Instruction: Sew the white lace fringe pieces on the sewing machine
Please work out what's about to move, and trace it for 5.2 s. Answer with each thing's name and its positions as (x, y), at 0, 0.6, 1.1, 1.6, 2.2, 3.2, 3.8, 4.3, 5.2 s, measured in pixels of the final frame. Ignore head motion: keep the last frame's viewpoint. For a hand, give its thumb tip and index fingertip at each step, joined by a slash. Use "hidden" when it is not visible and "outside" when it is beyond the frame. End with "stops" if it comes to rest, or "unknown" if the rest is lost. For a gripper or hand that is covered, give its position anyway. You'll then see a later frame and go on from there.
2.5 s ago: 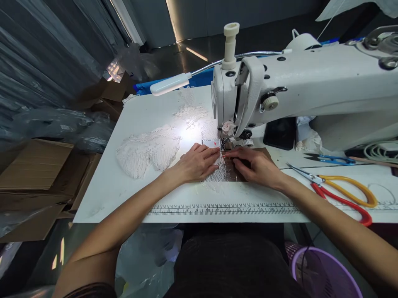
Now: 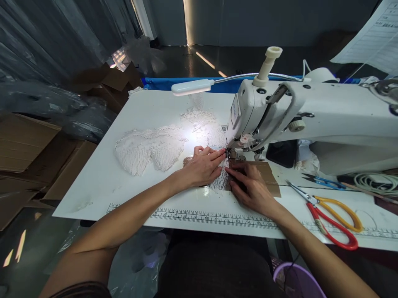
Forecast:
white lace fringe piece: (218, 174) (218, 173) (214, 165) (221, 169) (222, 170) (221, 168) stops
left hand: (222, 168)/(227, 158) (223, 167)/(226, 159) (218, 145)/(217, 144) (218, 187)/(220, 180) (223, 171)/(226, 167) (219, 172)/(223, 173) stops
right hand: (233, 184)/(224, 171) (232, 183)/(226, 168) (242, 179)/(235, 163) (238, 190)/(228, 177) (232, 193)/(222, 181) (246, 163)/(237, 162) (237, 171)/(227, 163) (235, 171)/(225, 165) (236, 170)/(228, 162)

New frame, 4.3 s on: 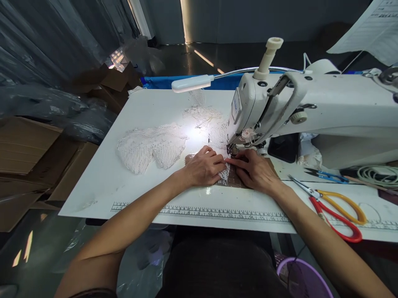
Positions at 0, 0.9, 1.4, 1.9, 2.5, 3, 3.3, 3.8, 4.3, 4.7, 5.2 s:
white lace fringe piece: (223, 163) (222, 161) (222, 158) (224, 156) (225, 157) (224, 159) (225, 159) (223, 157) (221, 153) (220, 148) (219, 143)
left hand: (220, 170)/(225, 169) (221, 171)/(225, 170) (225, 171)/(228, 165) (229, 173)/(228, 167) (227, 174)/(227, 173) (227, 173)/(224, 175) (227, 173)/(225, 175) (223, 183)/(224, 178) (222, 179)/(225, 172) (224, 180)/(228, 166) (225, 176)/(228, 161)
right hand: (237, 167)/(226, 161) (237, 166)/(229, 159) (245, 169)/(236, 157) (253, 167)/(245, 161) (248, 165)/(238, 161) (240, 167)/(229, 158) (239, 168)/(229, 160) (238, 171)/(227, 165) (236, 166)/(227, 159) stops

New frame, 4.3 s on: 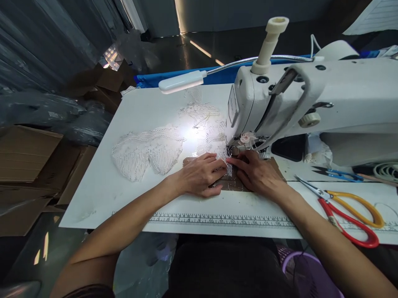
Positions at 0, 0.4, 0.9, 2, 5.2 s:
white lace fringe piece: (221, 156) (219, 150) (217, 145) (215, 136) (216, 127)
left hand: (223, 184)/(226, 175) (225, 184)/(229, 169) (226, 180)/(229, 164) (226, 178)/(229, 154) (217, 161)/(214, 154)
right hand: (238, 169)/(228, 161) (238, 170)/(228, 160) (238, 169)/(229, 158) (244, 158)/(239, 152) unknown

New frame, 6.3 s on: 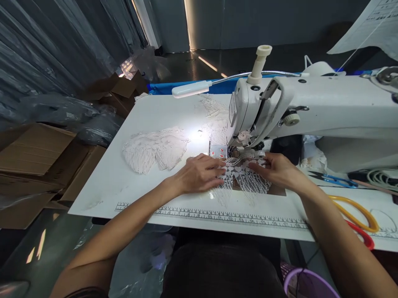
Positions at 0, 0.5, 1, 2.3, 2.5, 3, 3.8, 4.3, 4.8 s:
white lace fringe piece: (241, 175) (218, 176) (213, 176) (215, 175) (214, 176) (214, 177) (217, 177) (219, 177) (221, 169)
left hand: (222, 180)/(225, 173) (216, 174)/(216, 155) (212, 172)/(208, 156) (213, 170)/(206, 155) (213, 171)/(205, 156) (212, 169)/(204, 155) (220, 178)/(222, 168) (226, 180)/(228, 167) (227, 172)/(228, 158)
right hand: (250, 166)/(257, 171) (222, 168)/(222, 163) (233, 175)/(224, 164) (240, 181)/(227, 173) (238, 186)/(225, 177) (236, 186)/(224, 177) (235, 186)/(224, 178) (235, 186)/(225, 177) (233, 178)/(227, 169)

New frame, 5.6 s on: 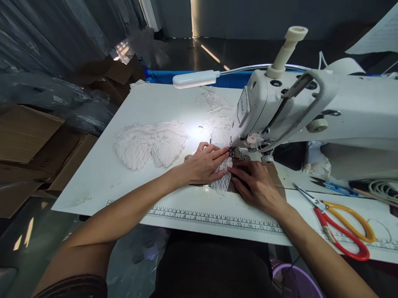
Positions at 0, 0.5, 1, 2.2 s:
left hand: (227, 172)/(229, 156) (228, 174)/(227, 167) (227, 171)/(228, 161) (222, 166)/(225, 161)
right hand: (235, 181)/(228, 170) (235, 180)/(229, 170) (235, 176)/(229, 164) (256, 183)/(249, 165)

